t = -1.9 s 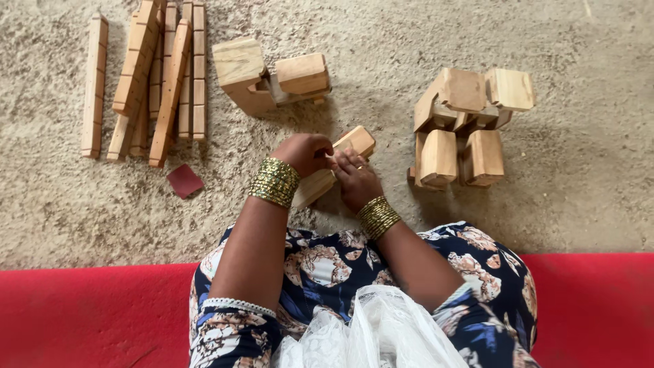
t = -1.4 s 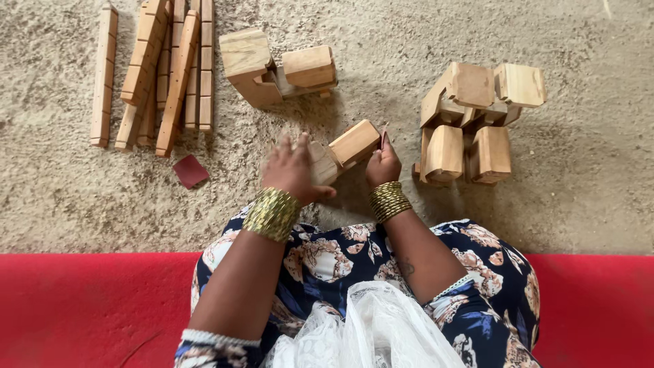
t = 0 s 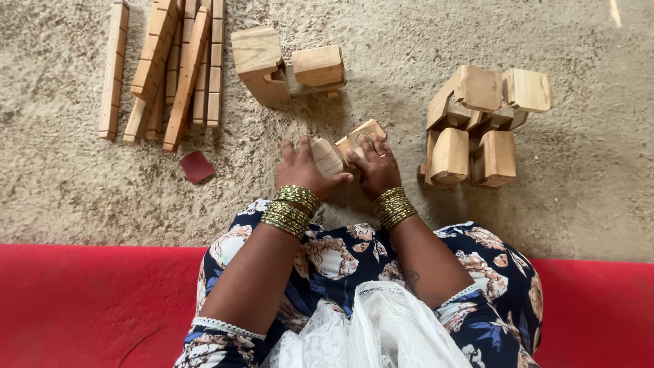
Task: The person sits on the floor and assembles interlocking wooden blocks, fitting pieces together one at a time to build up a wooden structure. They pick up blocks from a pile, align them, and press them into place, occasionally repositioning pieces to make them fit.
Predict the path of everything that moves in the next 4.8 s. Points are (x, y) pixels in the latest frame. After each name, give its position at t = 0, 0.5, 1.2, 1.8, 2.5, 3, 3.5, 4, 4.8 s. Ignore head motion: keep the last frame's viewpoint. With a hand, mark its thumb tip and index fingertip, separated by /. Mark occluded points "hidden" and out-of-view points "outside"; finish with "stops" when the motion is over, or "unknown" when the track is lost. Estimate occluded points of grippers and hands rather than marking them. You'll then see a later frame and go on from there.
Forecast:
wooden toy truck: (341, 153) (354, 143) (350, 141) (354, 143) (355, 149) stops
small red sandpaper piece: (363, 146) (389, 132) (391, 158) (392, 168) (401, 179) (399, 146) (363, 133) (362, 144) (362, 146)
left hand: (352, 180)/(300, 136) (345, 170)/(342, 119) (330, 120)/(308, 118) (337, 131)/(315, 122) (331, 144)/(323, 142) (348, 162)/(341, 139) (343, 135)/(339, 133) (333, 132)/(333, 132) (340, 134)/(338, 128)
right hand: (364, 160)/(351, 151) (395, 142)/(387, 126) (387, 168)/(383, 159) (395, 182)/(391, 166) (410, 178)/(406, 172) (398, 151)/(401, 137) (360, 145)/(358, 129) (367, 150)/(362, 145) (366, 155)/(359, 138)

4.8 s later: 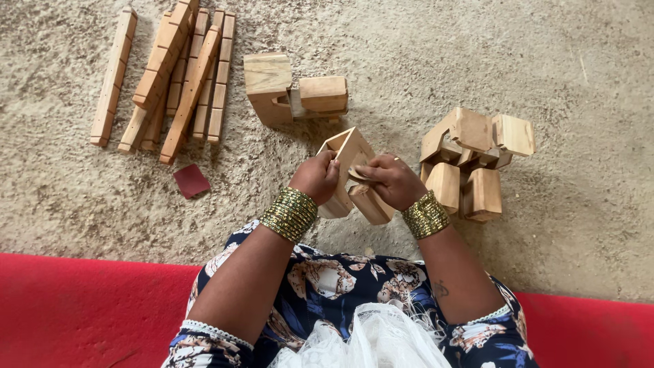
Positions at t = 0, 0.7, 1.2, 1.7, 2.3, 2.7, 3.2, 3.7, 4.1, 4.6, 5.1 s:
small red sandpaper piece: (359, 174) (362, 154) hidden hidden hidden hidden hidden (368, 153) (366, 157) (395, 188) (392, 188)
left hand: (339, 160)/(336, 154) (343, 151)/(339, 162) (340, 153)/(332, 169) (345, 156)/(338, 168) (343, 154)/(340, 160) (338, 152)/(333, 174) (342, 151)/(337, 168) (342, 150)/(338, 164) (338, 151)/(333, 167) (342, 152)/(338, 166) (343, 167)/(333, 159)
right hand: (361, 183)/(356, 165) (363, 158)/(361, 146) (360, 170)/(348, 157) (345, 177)/(339, 177) (343, 175)/(340, 162) (352, 181)/(339, 173) (364, 164)/(355, 152) (374, 163)/(362, 150) (369, 165)/(360, 149) (408, 193)/(391, 182) (399, 203)/(385, 191)

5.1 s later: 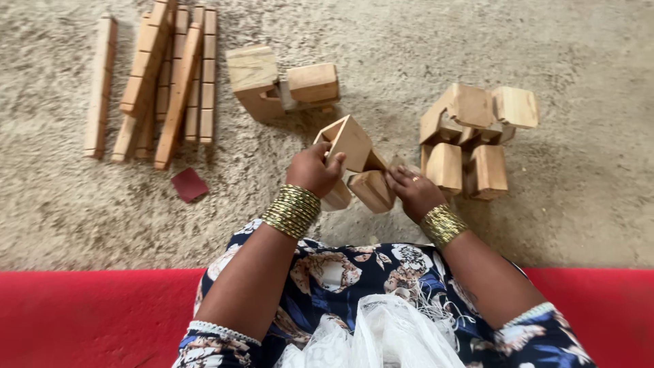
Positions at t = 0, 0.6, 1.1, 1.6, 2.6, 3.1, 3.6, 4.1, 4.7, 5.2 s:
small red sandpaper piece: (393, 172) (399, 176) (380, 174) (369, 173) (369, 174) (371, 175) hidden hidden hidden hidden
left hand: (341, 156)/(330, 148) (337, 155)/(332, 147) (329, 150)/(324, 147) (328, 151)/(324, 149) (331, 152)/(327, 150) (334, 153)/(329, 151) (335, 153)/(331, 150) (333, 150)/(329, 146) stops
right hand: (402, 186)/(387, 175) (412, 191)/(396, 171) (391, 192)/(374, 177) (376, 190)/(364, 172) (375, 180)/(365, 169) (379, 186)/(373, 171) (381, 188)/(376, 181) (393, 199)/(386, 188) (393, 201)/(388, 196) (402, 203)/(394, 192)

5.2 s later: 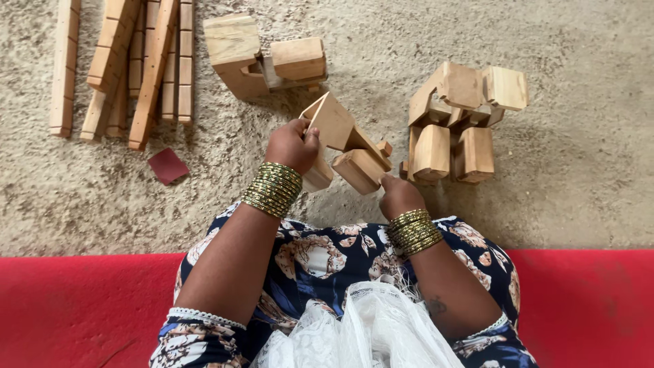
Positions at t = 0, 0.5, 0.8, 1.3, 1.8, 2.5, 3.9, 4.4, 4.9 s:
small red sandpaper piece: hidden hidden hidden hidden hidden (365, 138) (322, 164) (323, 166) (328, 181)
left hand: (314, 130)/(310, 128) (317, 131)/(313, 127) (317, 132)/(313, 129) (315, 130)/(310, 127) (330, 144)/(325, 134) (333, 130)/(336, 145) (293, 110)/(334, 127) (296, 114)/(338, 125) (300, 130)/(337, 131)
right hand: (389, 186)/(381, 175) (375, 172)/(370, 162) (363, 169)/(358, 161) (391, 161)/(384, 146) (374, 149)/(362, 139) (370, 149)/(363, 147) (332, 177)/(314, 166) (336, 175)/(324, 163) (342, 197)/(329, 185)

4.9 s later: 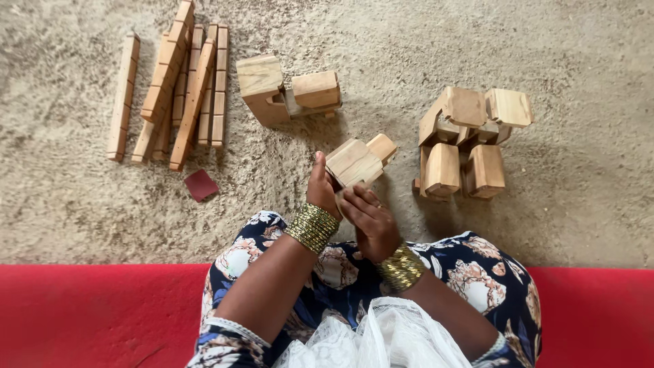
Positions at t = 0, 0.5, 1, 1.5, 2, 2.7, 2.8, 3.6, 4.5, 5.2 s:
wooden toy truck: (356, 167) (354, 164) (339, 161) (345, 162) (344, 163) (344, 163) (346, 162) (339, 160) (346, 167) (345, 164)
small red sandpaper piece: (344, 197) (367, 178) (362, 169) (357, 176) (355, 177) (368, 163) (360, 174) (349, 201) hidden hidden
left hand: (318, 152)/(352, 153) (328, 146)/(341, 142) (316, 129)/(329, 130) (324, 137)/(332, 146) (324, 143)/(333, 149) (325, 138)/(337, 143) (326, 137)/(339, 145) (315, 129)/(328, 126) (351, 162)/(349, 146) (366, 174)/(354, 151)
right hand: (358, 212)/(345, 201) (374, 193)/(359, 180) (374, 181)/(360, 165) (364, 187)/(351, 170) (362, 189)/(354, 171) (363, 172)/(362, 154) (364, 189)/(354, 171) (363, 209)/(345, 201) (372, 178)/(370, 176) (348, 190)/(346, 174)

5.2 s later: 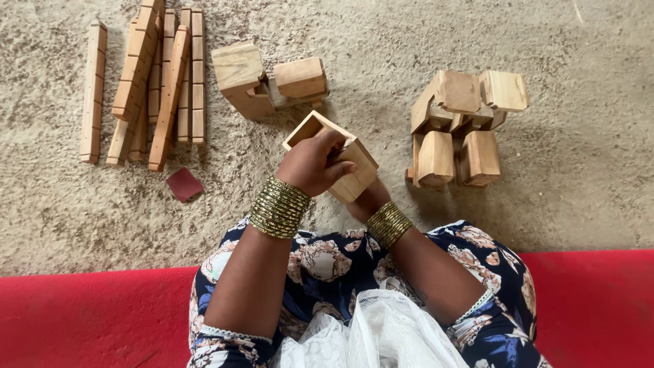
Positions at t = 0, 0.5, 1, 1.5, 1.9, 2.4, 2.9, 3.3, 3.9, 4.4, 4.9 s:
wooden toy truck: (334, 156) (336, 157) (330, 152) (329, 126) (330, 127) (340, 133) (346, 137) (349, 146) (352, 149) (352, 144) (353, 138)
small red sandpaper piece: hidden (373, 149) (359, 177) (337, 113) (353, 121) (369, 129) (385, 118) (361, 139) hidden hidden (385, 146)
left hand: (356, 167)/(343, 142) (331, 149)/(334, 131) (336, 141)/(299, 114) (333, 131)/(313, 107) (336, 145)/(315, 112) (338, 162)/(331, 120) (342, 171)/(339, 115) (346, 178)/(332, 102) (349, 182)/(334, 107) (355, 169)/(347, 125) (344, 127)/(334, 115)
right hand: (339, 182)/(337, 165) (379, 162)/(373, 149) (372, 177)/(357, 169) (348, 127)/(341, 105) (357, 129)/(349, 111) (363, 138)/(365, 119) (397, 121)/(381, 113) (376, 147)/(362, 140) (383, 124)/(359, 120) (392, 117)/(378, 108) (389, 140)/(386, 129)

